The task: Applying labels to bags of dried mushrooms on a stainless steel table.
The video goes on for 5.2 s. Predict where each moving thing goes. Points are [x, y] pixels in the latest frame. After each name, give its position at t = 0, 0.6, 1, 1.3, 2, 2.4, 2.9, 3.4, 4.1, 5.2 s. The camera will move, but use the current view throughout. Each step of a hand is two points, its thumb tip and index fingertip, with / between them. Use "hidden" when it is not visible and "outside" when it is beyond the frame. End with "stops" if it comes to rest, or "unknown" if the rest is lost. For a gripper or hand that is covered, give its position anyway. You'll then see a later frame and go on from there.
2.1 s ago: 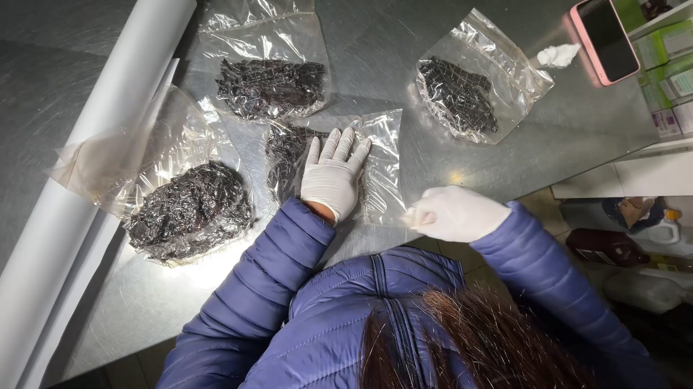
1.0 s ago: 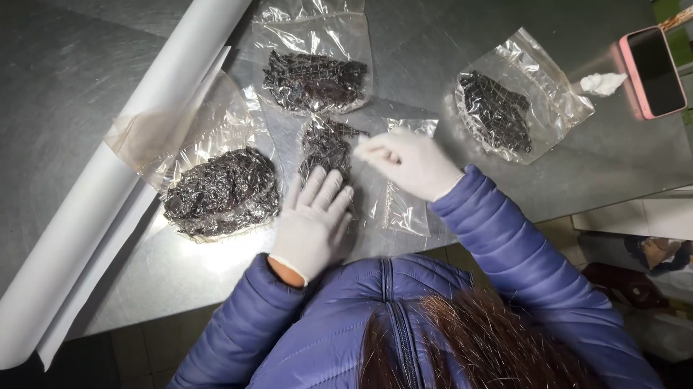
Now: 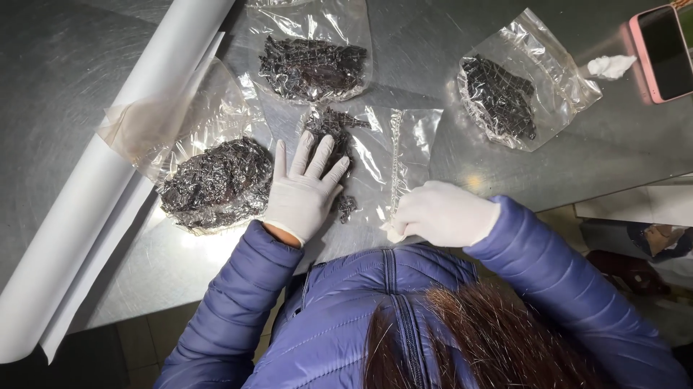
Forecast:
clear bag of dried mushrooms: [363, 165] [367, 100] [392, 160] [373, 176] [375, 161] [369, 168] [366, 173] [366, 180] [368, 177] [388, 179]
small crumpled white wipe: [392, 230] [472, 142] [434, 183] [412, 216] [438, 162] [447, 142] [452, 113] [416, 116] [405, 81] [438, 137]
left hand: [338, 185]/[347, 156] [347, 174]/[348, 166] [333, 127]/[338, 135] [335, 118]/[336, 119] [411, 231]/[420, 205] [397, 229]/[390, 216] [398, 239]/[402, 210] [398, 245]/[400, 216] [398, 242]/[403, 210] [426, 132]/[422, 146]
right hand: [405, 236]/[410, 236] [489, 155]/[488, 145] [449, 181]/[443, 179] [422, 210]/[415, 210] [436, 172]/[429, 165] [447, 152]/[435, 145] [448, 114]/[447, 116] [413, 122]/[408, 118] [397, 86]/[404, 88] [441, 138]/[439, 145]

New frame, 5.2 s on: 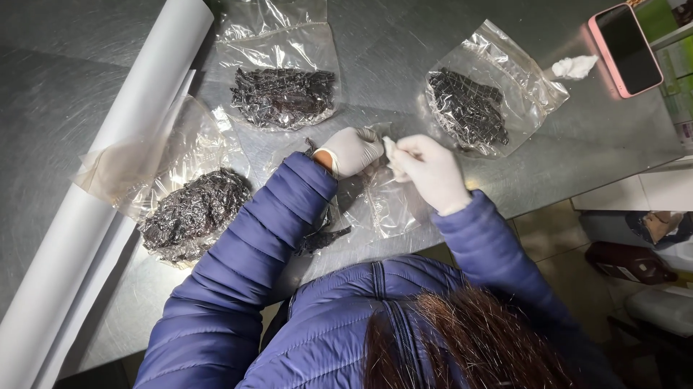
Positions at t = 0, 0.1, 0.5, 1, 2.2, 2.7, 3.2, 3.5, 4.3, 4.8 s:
clear bag of dried mushrooms: [352, 194] [350, 194] [349, 198] [345, 194] [343, 190] [334, 190] [336, 191] [340, 187] [361, 181] [328, 213]
small crumpled white wipe: [391, 150] [383, 158] [354, 162] [341, 145] [339, 207] [346, 227] [343, 227] [368, 217] [438, 192] [518, 178]
left hand: [384, 145]/[382, 159] [383, 137]/[382, 149] [344, 147]/[348, 140] [348, 182]/[340, 108] [333, 154]/[359, 128] [369, 169]/[356, 126] [368, 190]/[360, 124] [358, 196]/[364, 123] [361, 157]/[334, 115] [279, 174]/[290, 172]
right hand: [393, 150]/[394, 157] [385, 145]/[382, 146] [370, 166]/[370, 161] [363, 141]/[369, 137] [381, 192]/[379, 196] [384, 212]/[380, 214] [384, 229]/[377, 230] [402, 217]/[399, 223] [458, 178]/[448, 178] [467, 172]/[460, 167]

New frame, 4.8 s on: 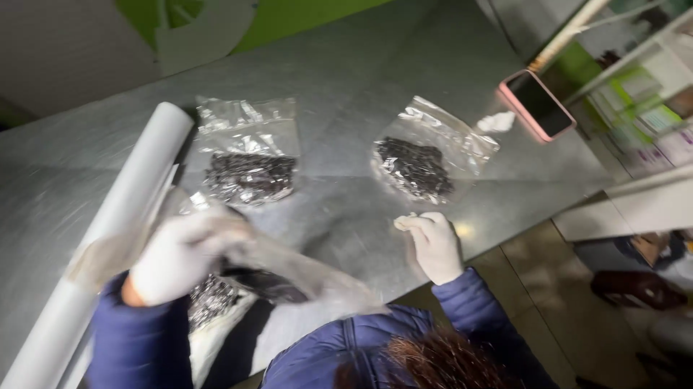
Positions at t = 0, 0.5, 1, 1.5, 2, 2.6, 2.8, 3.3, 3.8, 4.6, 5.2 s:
clear bag of dried mushrooms: [287, 272] [238, 146] [239, 155] stops
clear bag of dried mushrooms: [431, 155] [431, 155] [421, 156] [392, 175] [381, 187] [346, 199] [346, 194] [349, 194] [341, 205] [347, 203] [348, 204]
small crumpled white wipe: [403, 223] [437, 220] [440, 209] [466, 198] [501, 178] [501, 178] [455, 192] [449, 160] [351, 176] [363, 127] [324, 169]
left hand: [236, 239]/[246, 237] [202, 110]/[203, 116] [397, 196]/[415, 164] [347, 200]/[355, 191] [315, 220]/[326, 199] [373, 260]/[368, 234] [376, 255]/[370, 237] [369, 257]/[361, 244] [379, 282]/[381, 246] [380, 245]/[386, 222] [375, 242]/[387, 219]
right hand: [410, 226]/[404, 221] [416, 226]/[411, 225] [418, 225]/[413, 222] [439, 218]/[437, 212] [500, 185]/[517, 168] [467, 195]/[476, 172] [413, 263]/[397, 234] [446, 194]/[441, 175] [378, 180]/[369, 183] [384, 134]/[391, 130] [353, 177]/[355, 179]

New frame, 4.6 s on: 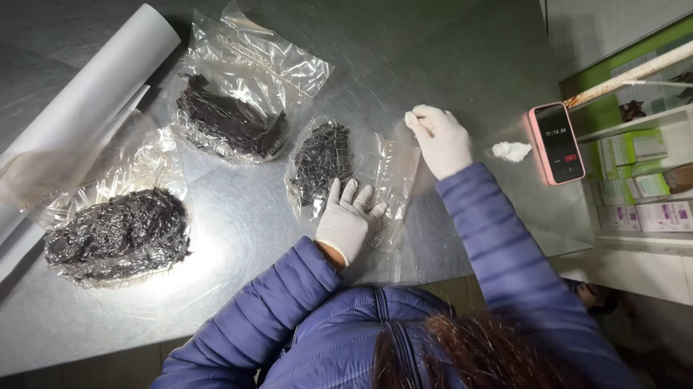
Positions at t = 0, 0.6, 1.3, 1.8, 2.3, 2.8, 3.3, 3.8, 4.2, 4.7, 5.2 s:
small crumpled white wipe: [412, 119] [359, 154] [359, 129] [306, 207] [338, 239] [367, 260] [375, 237] [377, 236] [427, 220] [425, 186] [405, 145]
left hand: [373, 226]/[383, 204] [369, 222]/[385, 202] [369, 224]/[385, 204] [323, 192]/[332, 167] [321, 184]/[333, 168] [321, 183]/[334, 167] [357, 212]/[363, 200] [357, 211]/[363, 199] [405, 208]/[369, 193] [405, 249]/[381, 233] [380, 258]/[392, 237]
right hand: [410, 119]/[416, 114] [366, 155]/[366, 156] [360, 127]/[371, 143] [327, 192]/[315, 190] [361, 231]/[360, 243] [381, 252]/[382, 264] [387, 241]/[379, 244] [385, 234]/[383, 243] [435, 228]/[428, 223] [426, 196]/[424, 187] [410, 142]/[420, 152]

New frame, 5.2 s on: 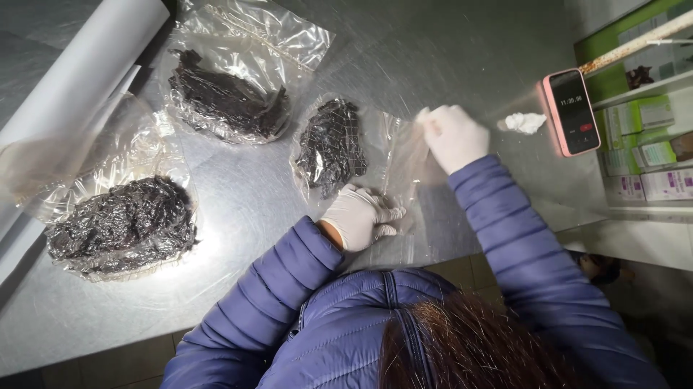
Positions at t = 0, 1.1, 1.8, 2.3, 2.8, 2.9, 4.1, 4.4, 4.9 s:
small crumpled white wipe: [422, 116] [443, 123] [415, 149] [418, 165] [428, 221] [444, 201] [431, 155] [410, 173] [394, 165]
left hand: [392, 235]/[403, 214] [390, 216]/[378, 163] [364, 182]/[375, 160] [364, 181]/[374, 160] [390, 187]/[379, 162] [420, 209]/[384, 188] [392, 196]/[385, 194] [392, 196]/[384, 191] [399, 204]/[386, 202]
right hand: [422, 114]/[432, 124] [448, 122]/[450, 124] [413, 150]/[421, 153] [427, 160]/[427, 159] [431, 230]/[427, 233] [450, 212]/[447, 211] [444, 168]/[443, 161] [407, 201]/[403, 194] [399, 180]/[395, 174]

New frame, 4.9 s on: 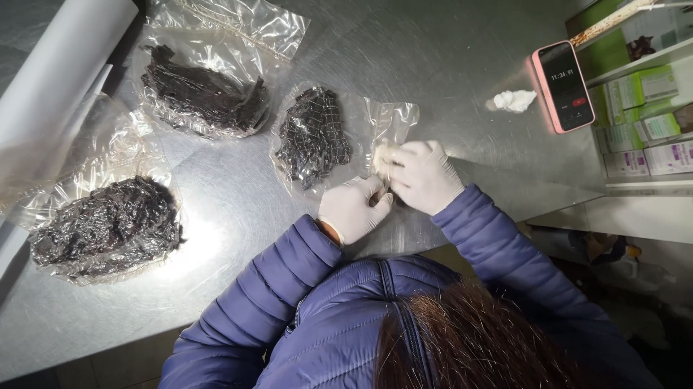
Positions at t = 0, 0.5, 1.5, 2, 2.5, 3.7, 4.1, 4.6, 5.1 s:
small crumpled white wipe: [382, 158] [389, 118] [380, 106] [405, 112] [447, 135] [417, 134] [394, 156] [391, 155] [384, 151]
left hand: [389, 198]/[377, 197] [398, 201]/[378, 203] [373, 148]/[355, 111] [376, 148]/[356, 109] [413, 174]/[369, 151] [381, 161]/[383, 165] [382, 164]/[384, 168] [385, 164]/[388, 167] [365, 142]/[380, 127]
right hand: [388, 173]/[384, 168] [389, 142]/[381, 119] [387, 128]/[380, 102] [412, 128]/[408, 109] [454, 136]/[449, 129] [445, 138]/[442, 136] [393, 181]/[395, 181] [391, 174]/[395, 167] [393, 161]/[386, 154]

